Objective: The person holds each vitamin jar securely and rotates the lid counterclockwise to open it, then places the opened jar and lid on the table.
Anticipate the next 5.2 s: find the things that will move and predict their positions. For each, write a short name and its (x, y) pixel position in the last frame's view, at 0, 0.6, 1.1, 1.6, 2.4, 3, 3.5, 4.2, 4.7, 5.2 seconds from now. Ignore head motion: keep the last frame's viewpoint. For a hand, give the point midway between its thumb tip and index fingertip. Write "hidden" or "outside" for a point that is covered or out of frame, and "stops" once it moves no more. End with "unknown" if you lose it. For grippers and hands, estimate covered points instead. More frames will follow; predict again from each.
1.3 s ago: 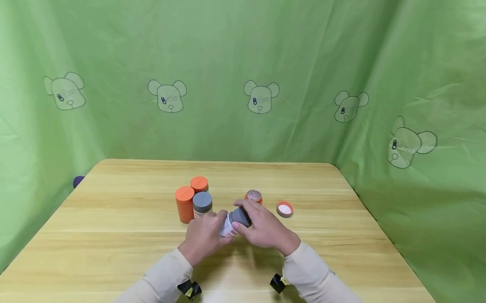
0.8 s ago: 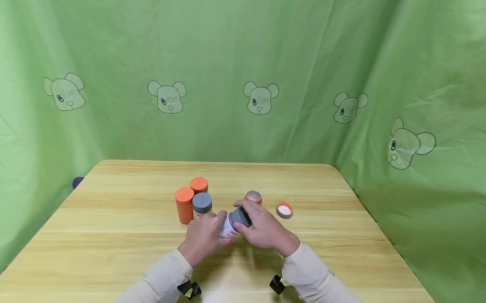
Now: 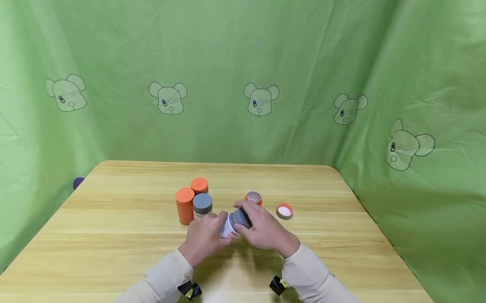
white-labeled vitamin jar: (229, 227) (229, 228) (229, 228) (230, 228) (230, 228) (229, 224) (231, 220) (233, 216) stops
gray lid with orange rim: (242, 218) (242, 219) (242, 219) (244, 219) (249, 216) (273, 213) (276, 224) (274, 219) stops
left hand: (242, 227) (242, 227) (243, 227) (243, 228) (242, 229) (241, 226) (243, 220) stops
right hand: (246, 214) (246, 214) (246, 214) (246, 215) (253, 212) (281, 211) (289, 228) (287, 224) (288, 220) (287, 218)

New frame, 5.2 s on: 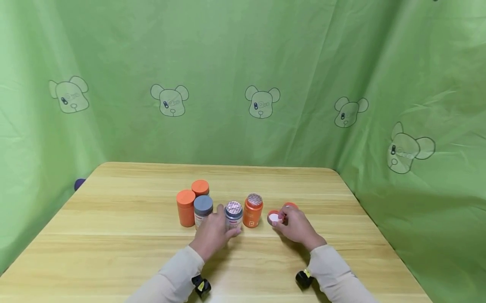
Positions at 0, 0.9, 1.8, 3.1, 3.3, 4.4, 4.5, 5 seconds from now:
white-labeled vitamin jar: (202, 218) (205, 219) (210, 226) (225, 240) stops
gray lid with orange rim: (203, 204) (204, 204) (209, 211) (235, 232) stops
left hand: (245, 219) (221, 210) (223, 218) (239, 236) (239, 237) stops
right hand: (288, 220) (264, 213) (249, 221) (241, 228) stops

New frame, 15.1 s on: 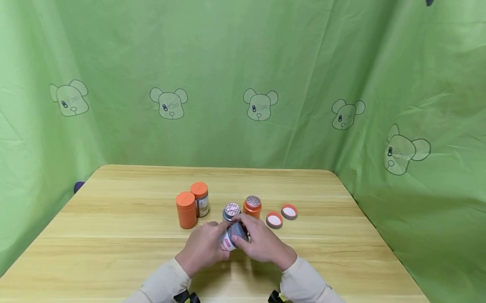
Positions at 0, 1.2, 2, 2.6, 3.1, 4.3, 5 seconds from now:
white-labeled vitamin jar: (227, 241) (227, 241) (227, 241) (228, 241) (227, 241) (215, 226) (214, 222)
gray lid with orange rim: (238, 232) (239, 232) (240, 232) (240, 232) (242, 232) (283, 224) (291, 225)
left hand: (243, 236) (243, 237) (243, 236) (243, 237) (243, 237) (229, 225) (226, 215)
right hand: (243, 226) (243, 227) (242, 227) (243, 229) (244, 228) (291, 224) (304, 230)

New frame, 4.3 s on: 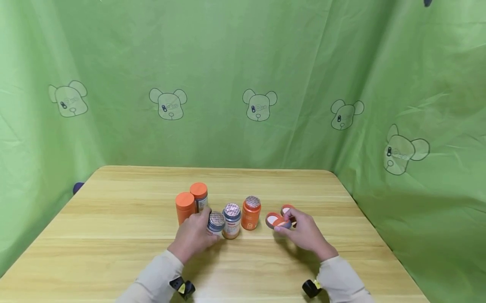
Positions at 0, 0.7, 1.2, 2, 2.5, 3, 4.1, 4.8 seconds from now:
orange jar with orange lid: (185, 209) (185, 209) (185, 209) (187, 210) (186, 211) (188, 219) (234, 244) (234, 245)
left hand: (228, 225) (225, 216) (225, 214) (197, 202) (198, 206) (203, 217) (248, 244) (248, 244)
right hand: (291, 225) (303, 230) (301, 232) (288, 218) (270, 224) (265, 227) (244, 238) (243, 240)

